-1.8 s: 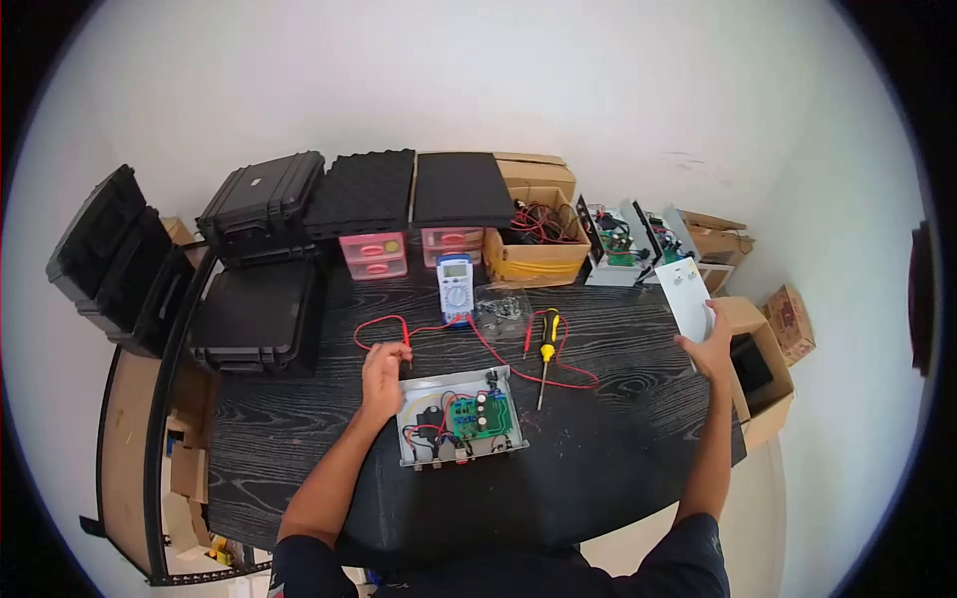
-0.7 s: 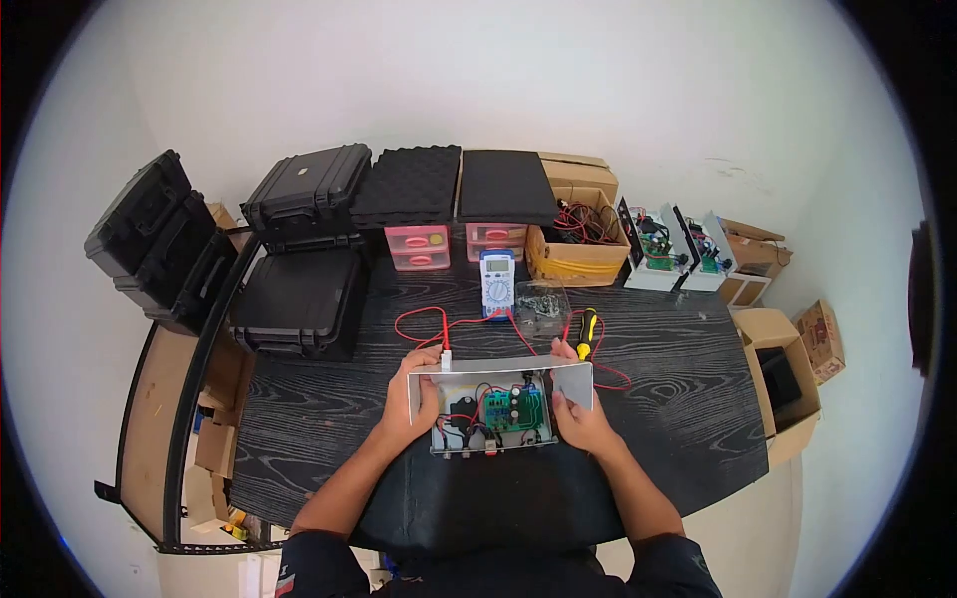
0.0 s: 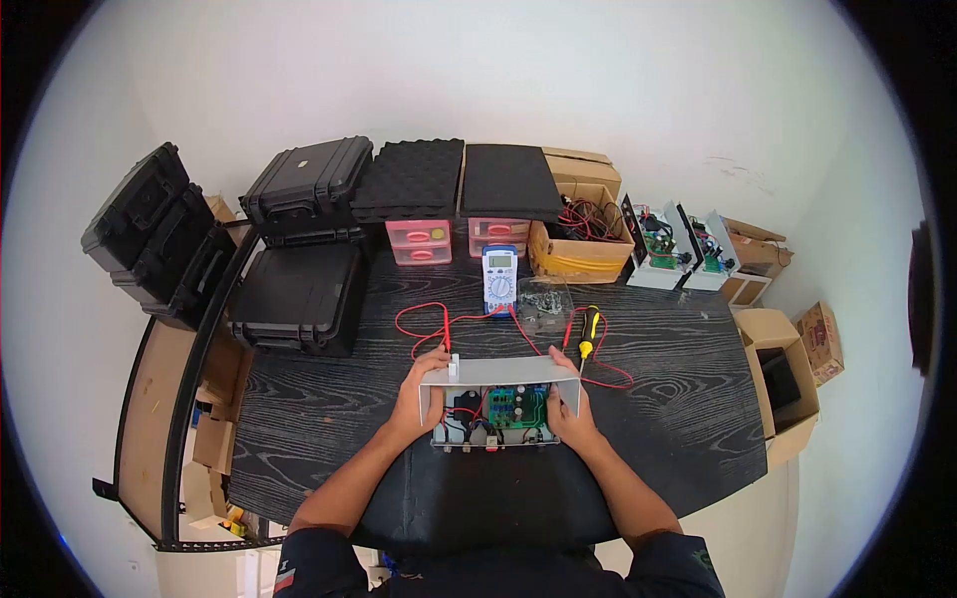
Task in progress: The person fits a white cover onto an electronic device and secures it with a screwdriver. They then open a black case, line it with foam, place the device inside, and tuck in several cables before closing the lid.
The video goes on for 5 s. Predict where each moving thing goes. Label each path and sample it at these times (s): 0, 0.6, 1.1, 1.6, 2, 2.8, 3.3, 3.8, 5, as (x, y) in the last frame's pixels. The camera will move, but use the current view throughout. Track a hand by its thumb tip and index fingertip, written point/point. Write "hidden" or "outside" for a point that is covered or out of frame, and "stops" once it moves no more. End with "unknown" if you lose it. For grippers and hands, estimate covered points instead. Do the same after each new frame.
white metal cover: (499, 371) (499, 387) (497, 393) (496, 400) (496, 403) (504, 403) (531, 352) (514, 356) (513, 362)
electronic device chassis with circuit board: (495, 416) (495, 416) (495, 416) (495, 416) (495, 416) (496, 454) (525, 418) (517, 426) (501, 463)
left hand: (439, 380)/(444, 362) (445, 404)/(443, 355) (433, 444)/(438, 355) (432, 455)/(444, 356) (433, 455)/(442, 357) (501, 450)/(515, 362) (513, 427)/(492, 326) (507, 430)/(482, 329) (517, 431)/(547, 373)
right hand: (553, 388)/(552, 357) (541, 393)/(548, 370) (542, 418)/(540, 366) (557, 422)/(541, 363) (550, 458)/(541, 366) (557, 452)/(543, 369) (543, 437)/(547, 369) (531, 420)/(536, 372) (538, 299)/(544, 293)

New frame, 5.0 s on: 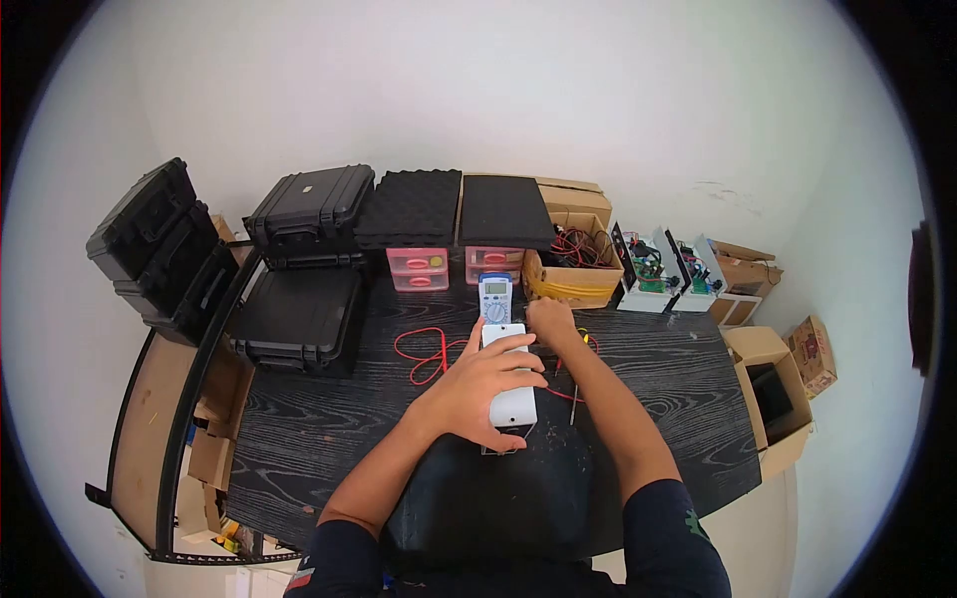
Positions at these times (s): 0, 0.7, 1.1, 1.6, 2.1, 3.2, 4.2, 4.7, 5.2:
small dark screw: hidden hidden (540, 349) hidden hidden hidden (512, 418) stops
right hand: (532, 324)/(537, 318) (534, 314)/(529, 311) (546, 363)/(550, 352) (517, 427)/(515, 419) (524, 426)/(517, 417) (513, 432)/(516, 417) (545, 318)/(547, 315) (549, 327)/(549, 321) (532, 303)/(529, 301)

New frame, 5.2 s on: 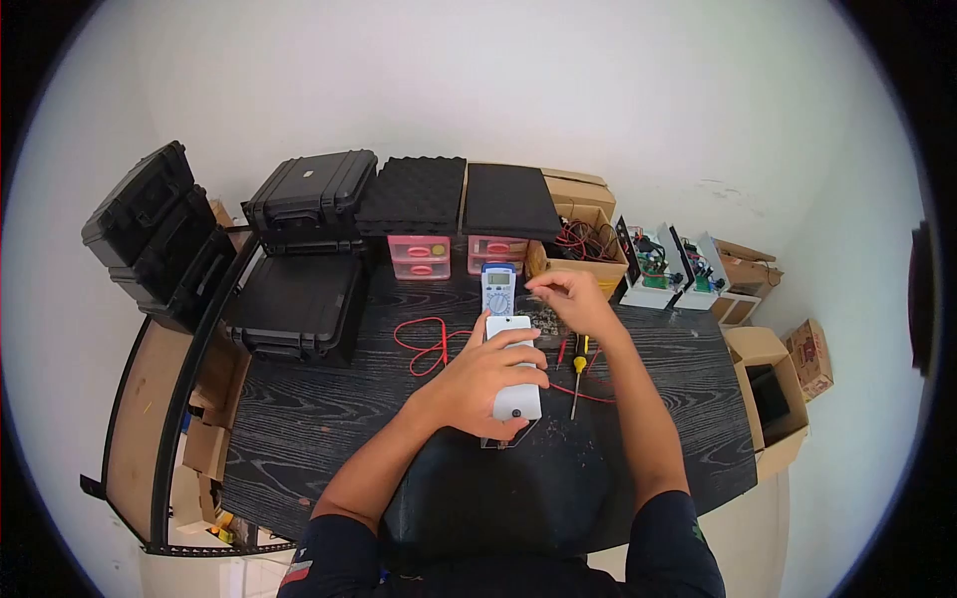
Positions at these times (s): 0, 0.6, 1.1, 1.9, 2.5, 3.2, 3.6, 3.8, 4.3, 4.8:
yellow and black screwdriver: (580, 362) (580, 362) (580, 362) (579, 359) (601, 312) (554, 346) (549, 353) (547, 355) (538, 333) (524, 339)
small dark screw: (525, 287) hidden hidden (512, 318) stops
right hand: (538, 295)/(534, 294) (517, 319)/(509, 311) (510, 319)/(515, 311) (573, 351)/(593, 315) (612, 312)/(617, 239) (555, 372)/(549, 283) (539, 385)/(526, 315) (527, 383)/(513, 326) (525, 366)/(515, 314) (523, 373)/(510, 327)

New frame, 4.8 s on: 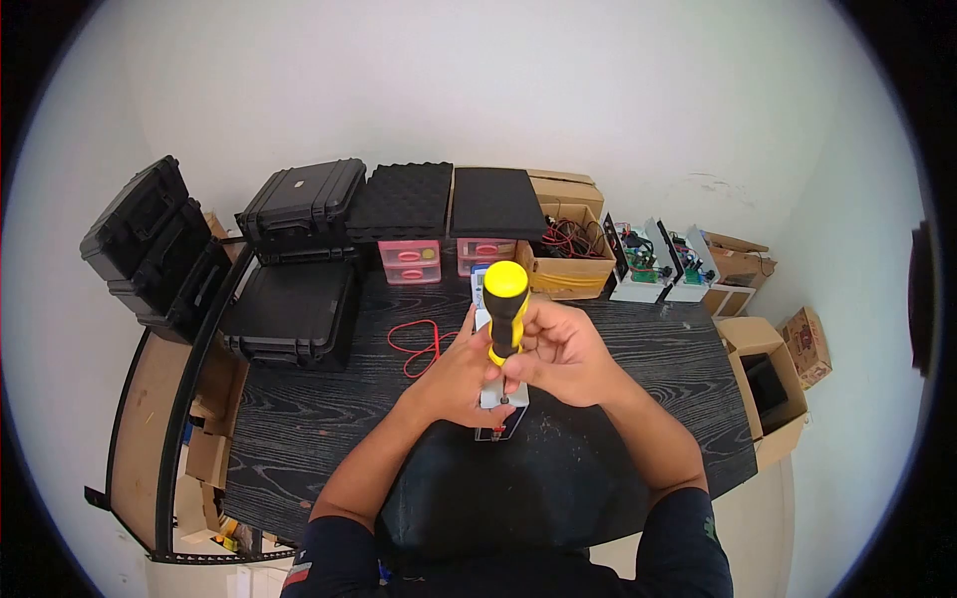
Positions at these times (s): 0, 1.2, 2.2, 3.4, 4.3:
yellow and black screwdriver: (504, 332) (522, 330) (516, 217) (500, 220) (496, 220)
left hand: (505, 416)/(513, 388) (508, 419)/(514, 387) (508, 410)/(539, 371) (507, 411)/(538, 370) unknown
right hand: (505, 365)/(491, 322) (503, 359)/(495, 320) (510, 213)/(495, 203) (487, 236)/(495, 218) (492, 235)/(491, 222)

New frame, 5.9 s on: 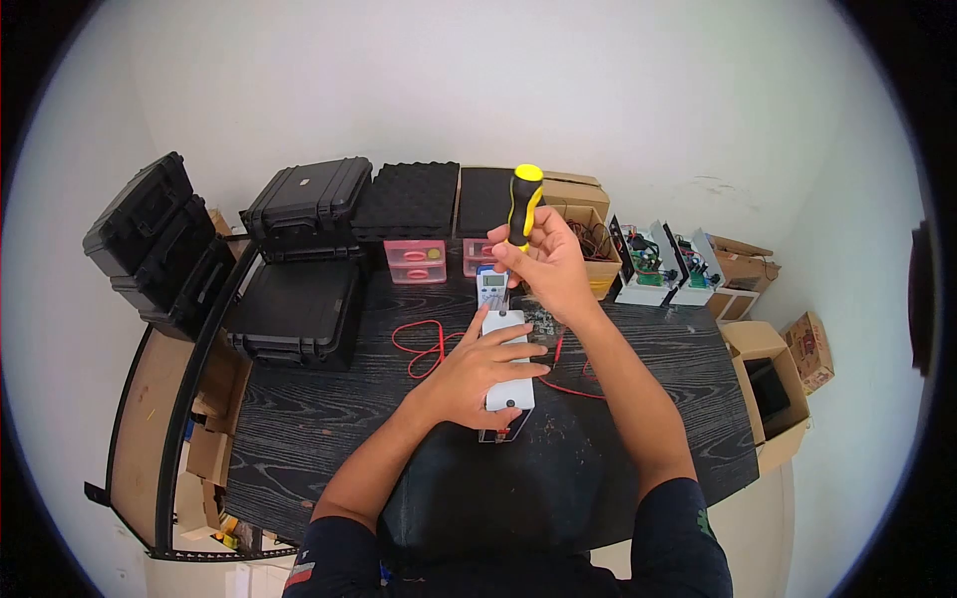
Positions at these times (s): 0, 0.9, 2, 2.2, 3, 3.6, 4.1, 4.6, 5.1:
white metal cover: hidden (508, 366) (509, 365) (512, 369) (553, 372) (503, 412) (498, 413) (495, 404) (501, 373)
electronic device chassis with circuit board: hidden (503, 432) (504, 430) (506, 426) (525, 395) (499, 416) (496, 418) (488, 442) (501, 434)
yellow and black screwdriver: (519, 232) (522, 233) (581, 352) stops
right hand: (504, 240)/(502, 226) (503, 246)/(506, 228) (574, 349)/(588, 347) (573, 347)/(587, 338) (571, 331)/(561, 332) (536, 429)/(533, 361) (510, 466)/(493, 381) (498, 451)/(482, 365) (510, 438)/(517, 326)

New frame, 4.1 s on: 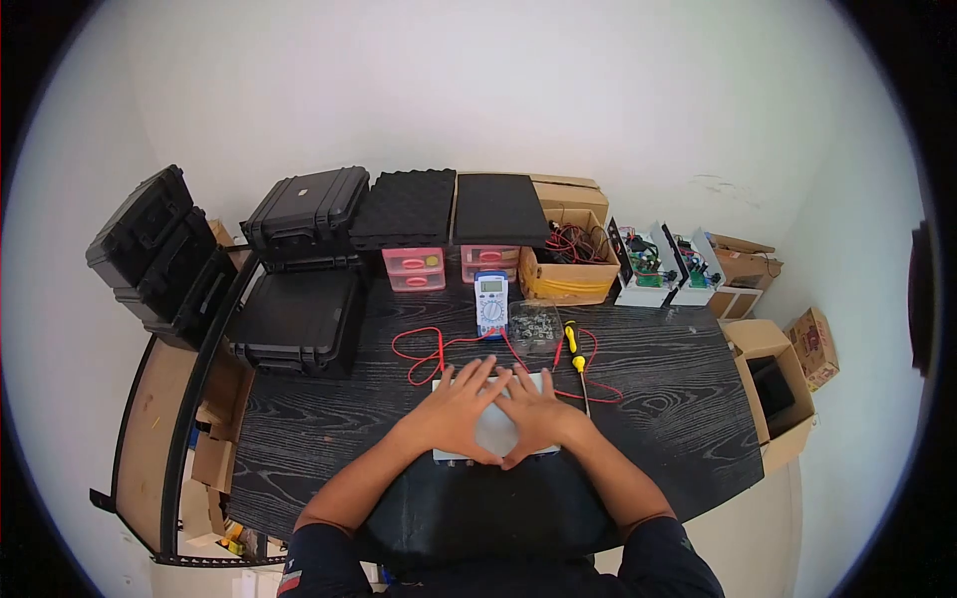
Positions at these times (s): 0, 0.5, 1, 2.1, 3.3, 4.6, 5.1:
white metal cover: (496, 419) (491, 410) (497, 379) (501, 377) stops
electronic device chassis with circuit board: (495, 423) (484, 447) (497, 440) (502, 435) stops
left hand: (494, 455)/(506, 371) (466, 446)/(494, 384) (490, 429)/(523, 385) (507, 449)/(527, 386) (516, 461)/(537, 391) (520, 456)/(541, 389) (520, 453)/(532, 395)
right hand: (509, 471)/(491, 386) (496, 457)/(479, 372) (507, 444)/(513, 332) (539, 321)/(537, 318) (528, 429)/(522, 420) (522, 426)/(527, 411) (513, 428)/(522, 413)

